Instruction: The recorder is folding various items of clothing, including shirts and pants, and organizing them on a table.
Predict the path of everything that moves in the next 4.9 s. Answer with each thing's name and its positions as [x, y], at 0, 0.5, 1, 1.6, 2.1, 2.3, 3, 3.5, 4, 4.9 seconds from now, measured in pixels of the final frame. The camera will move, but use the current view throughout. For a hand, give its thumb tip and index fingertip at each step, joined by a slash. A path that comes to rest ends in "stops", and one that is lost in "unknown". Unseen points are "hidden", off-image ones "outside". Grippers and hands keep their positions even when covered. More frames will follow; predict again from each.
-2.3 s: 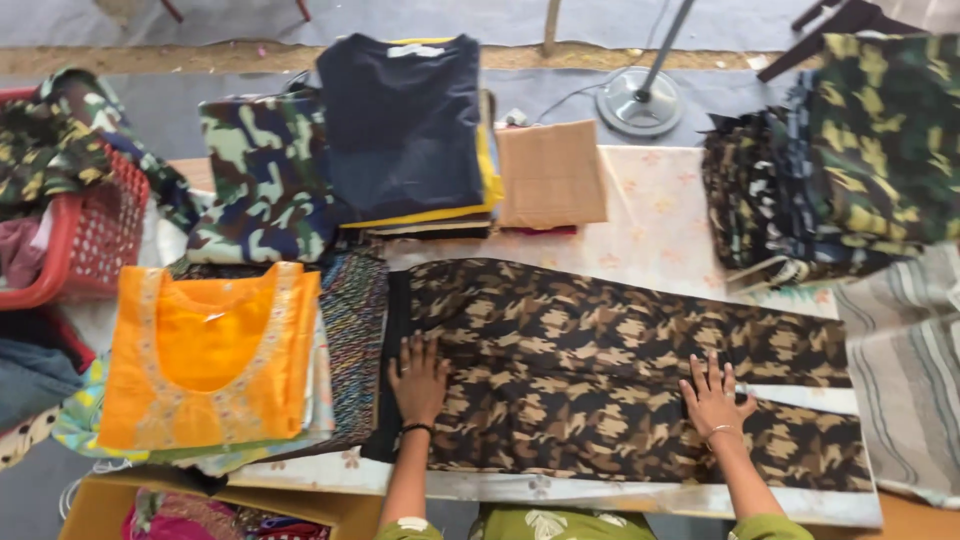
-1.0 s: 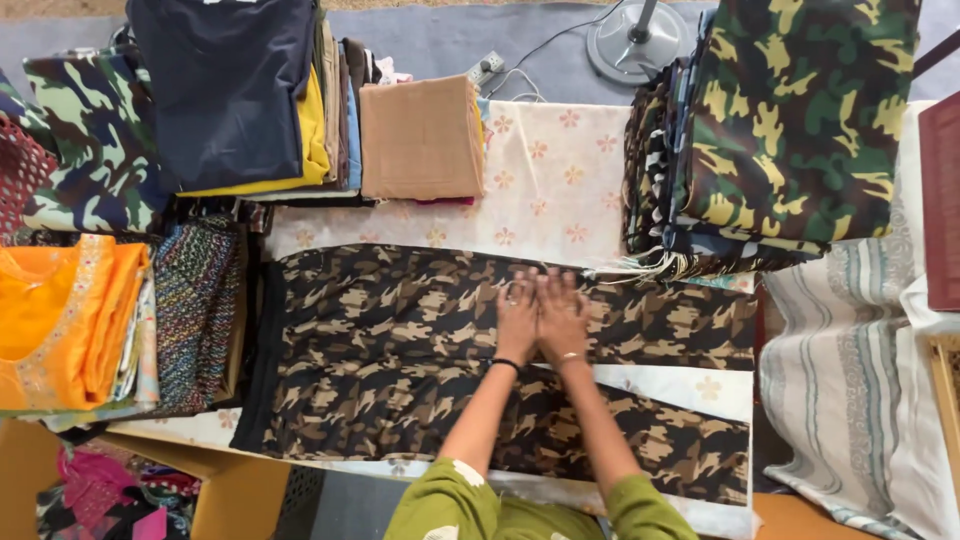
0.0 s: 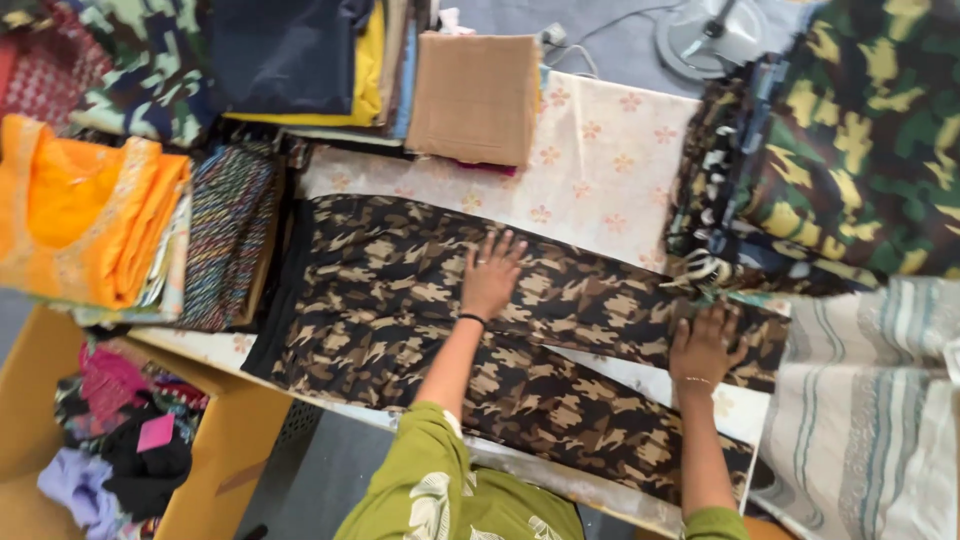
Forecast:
brown camouflage pants: [502, 333] [502, 333] [502, 333] [502, 333] [502, 329] [497, 329] [489, 336] [497, 334] [514, 337] [535, 348]
left hand: [522, 270]/[527, 240] [485, 264]/[486, 236] [368, 253]/[364, 224] [367, 242]/[356, 215] [350, 208]/[351, 205] [335, 198]/[329, 184] [403, 247]/[395, 216] [452, 266]/[444, 235] [473, 268]/[463, 238] [295, 351]/[271, 376]
right hand: [677, 318]/[701, 298] [687, 320]/[715, 297] [667, 316]/[703, 299] [405, 250]/[420, 223] [528, 234]/[541, 215] [536, 228]/[542, 220] [482, 267]/[507, 236] [539, 287]/[566, 258] [672, 311]/[702, 291] unknown

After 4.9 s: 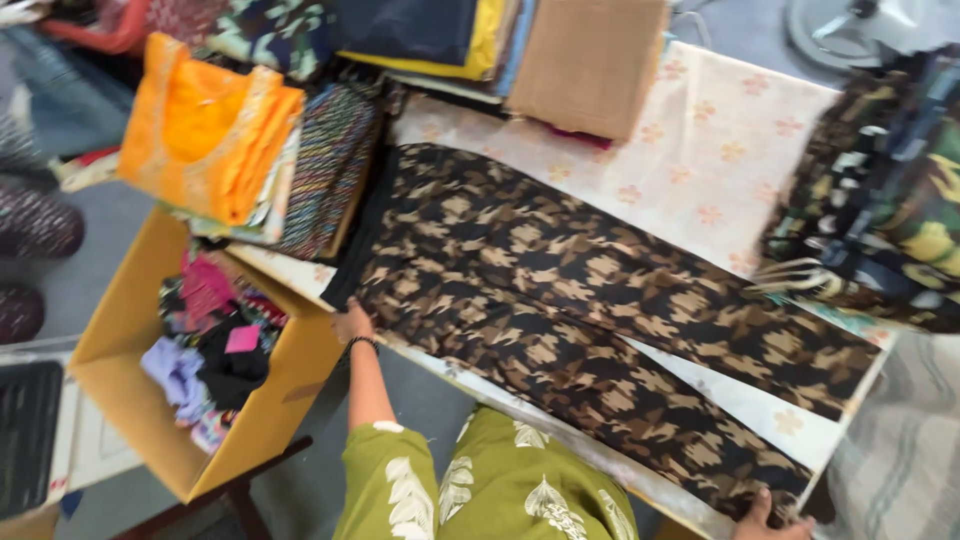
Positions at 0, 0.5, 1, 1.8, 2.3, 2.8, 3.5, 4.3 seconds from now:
brown camouflage pants: [578, 318] [580, 295] [588, 262] [584, 266] [580, 257] [604, 278] [573, 295] [547, 299]
left hand: [348, 291]/[324, 312] [337, 249]/[339, 257] [358, 152]/[365, 158] [400, 148]/[390, 129] [387, 172]/[395, 151] [350, 221]/[355, 215] [358, 244]/[329, 237] [377, 215]/[354, 175]

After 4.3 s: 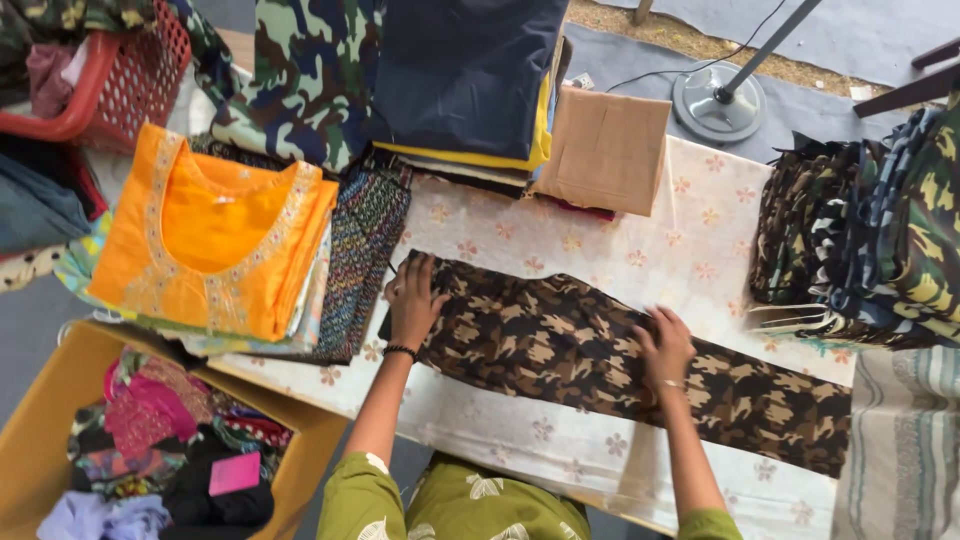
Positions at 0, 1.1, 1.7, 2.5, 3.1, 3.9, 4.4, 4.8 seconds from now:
brown camouflage pants: [607, 354] [593, 339] [600, 339] [600, 331] [596, 334] [590, 340] [585, 340] [603, 335]
left hand: [443, 293]/[423, 255] [519, 273]/[519, 265] [514, 285]/[522, 277] [553, 315]/[556, 282] [546, 319]/[553, 287] [549, 325]/[555, 294] [543, 324]/[550, 293] [548, 318]/[554, 286]
right hand: [644, 326]/[658, 311] [607, 297]/[613, 289] [619, 303]/[608, 291] [678, 362]/[693, 333] [599, 351]/[612, 320] [645, 353]/[662, 322] [771, 365]/[802, 346] [698, 334]/[723, 323]

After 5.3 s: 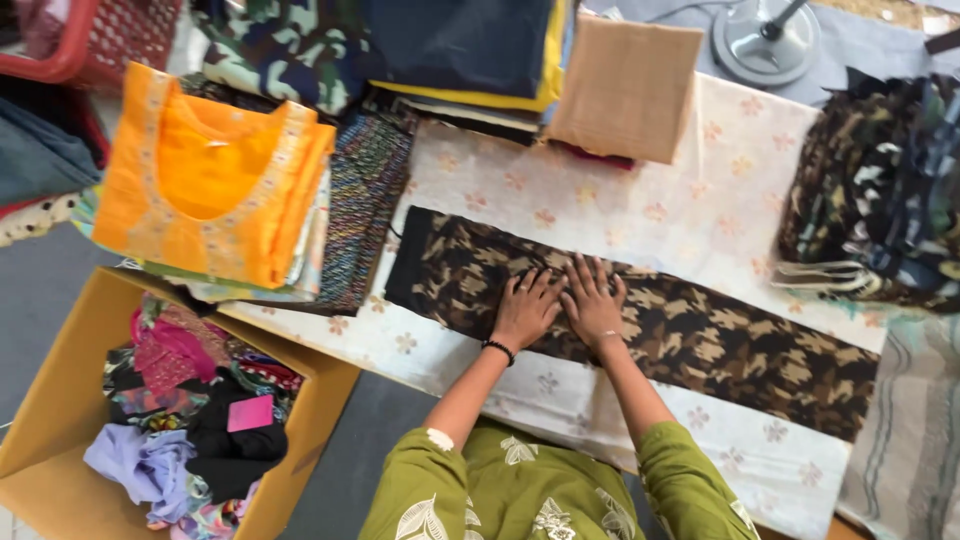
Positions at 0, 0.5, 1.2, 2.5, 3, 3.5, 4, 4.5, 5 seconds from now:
brown camouflage pants: [630, 320] [630, 318] [618, 319] [603, 314] [607, 313] [615, 319] [623, 324] [615, 324] [612, 325]
left hand: [540, 296]/[542, 269] [426, 262]/[403, 236] [426, 273]/[417, 237] [461, 284]/[457, 250] [470, 283]/[473, 253] [555, 316]/[567, 279] stops
right hand: [563, 294]/[567, 261] [566, 295]/[573, 262] [566, 295]/[571, 262] [547, 299]/[564, 260] [547, 301]/[564, 260] [587, 319]/[592, 286] [713, 335]/[749, 317] [826, 375]/[868, 363] [834, 382]/[861, 394]

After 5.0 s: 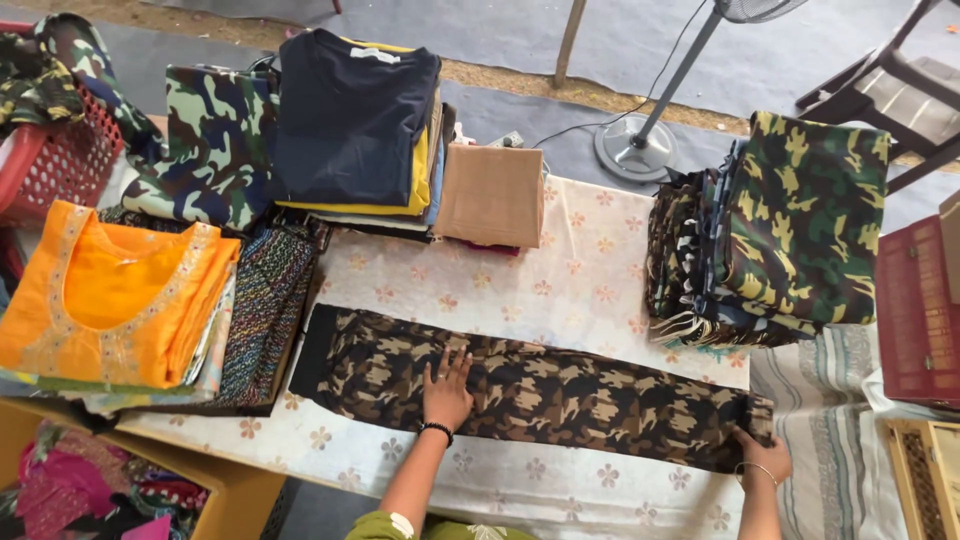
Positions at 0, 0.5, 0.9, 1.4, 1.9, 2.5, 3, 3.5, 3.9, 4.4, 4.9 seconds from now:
brown camouflage pants: [525, 391] [506, 388] [514, 388] [510, 389] [511, 383] [517, 385] [510, 384] [506, 378] [507, 385] [489, 382] [461, 383]
left hand: [464, 389]/[469, 351] [470, 393]/[473, 354] [471, 391]/[477, 353] [461, 388]/[467, 350] [456, 383]/[460, 345] [544, 456]/[551, 424] [553, 429]/[556, 404] [558, 391]/[557, 363] [618, 401]/[625, 372] [576, 393]/[585, 389] [466, 383]/[462, 376]
right hand: [731, 425]/[759, 435] [742, 412]/[748, 416] [778, 452]/[787, 452] [752, 439]/[741, 448] [749, 455]/[748, 459] [753, 451]/[757, 457] [754, 421]/[748, 433] [739, 418]/[737, 419] [747, 415]/[738, 420] [595, 411]/[593, 393] [633, 442]/[627, 432]

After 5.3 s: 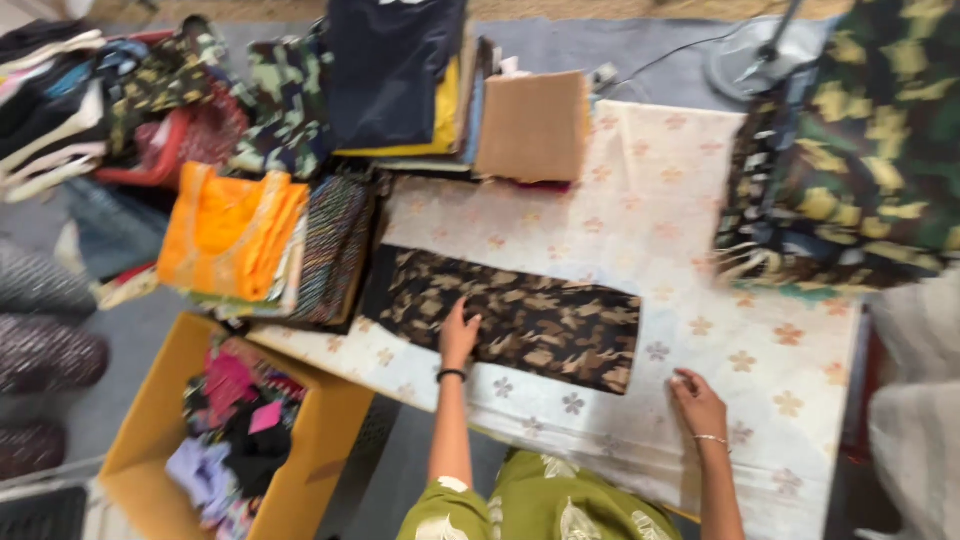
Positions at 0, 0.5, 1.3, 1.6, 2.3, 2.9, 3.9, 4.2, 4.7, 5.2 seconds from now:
brown camouflage pants: [507, 320] [525, 328] [486, 313] [538, 321] [512, 311] [533, 311] [539, 305] [548, 304] [517, 331] [641, 295]
left hand: [483, 318]/[472, 300] [400, 327]/[386, 340] [483, 380]/[485, 347] [491, 387]/[500, 372] [481, 324]/[483, 293] [483, 296]/[495, 293] [498, 336]/[486, 312] [517, 312]/[496, 297] [479, 331]/[496, 330] [567, 261]/[600, 256]
right hand: [673, 379]/[676, 370] [636, 366]/[653, 354] [519, 304]/[535, 291] [608, 328]/[638, 325] [548, 328]/[551, 313] [580, 328]/[584, 320] [579, 261]/[598, 243] [587, 320]/[619, 317] [556, 340]/[546, 341] [738, 283]/[716, 277]

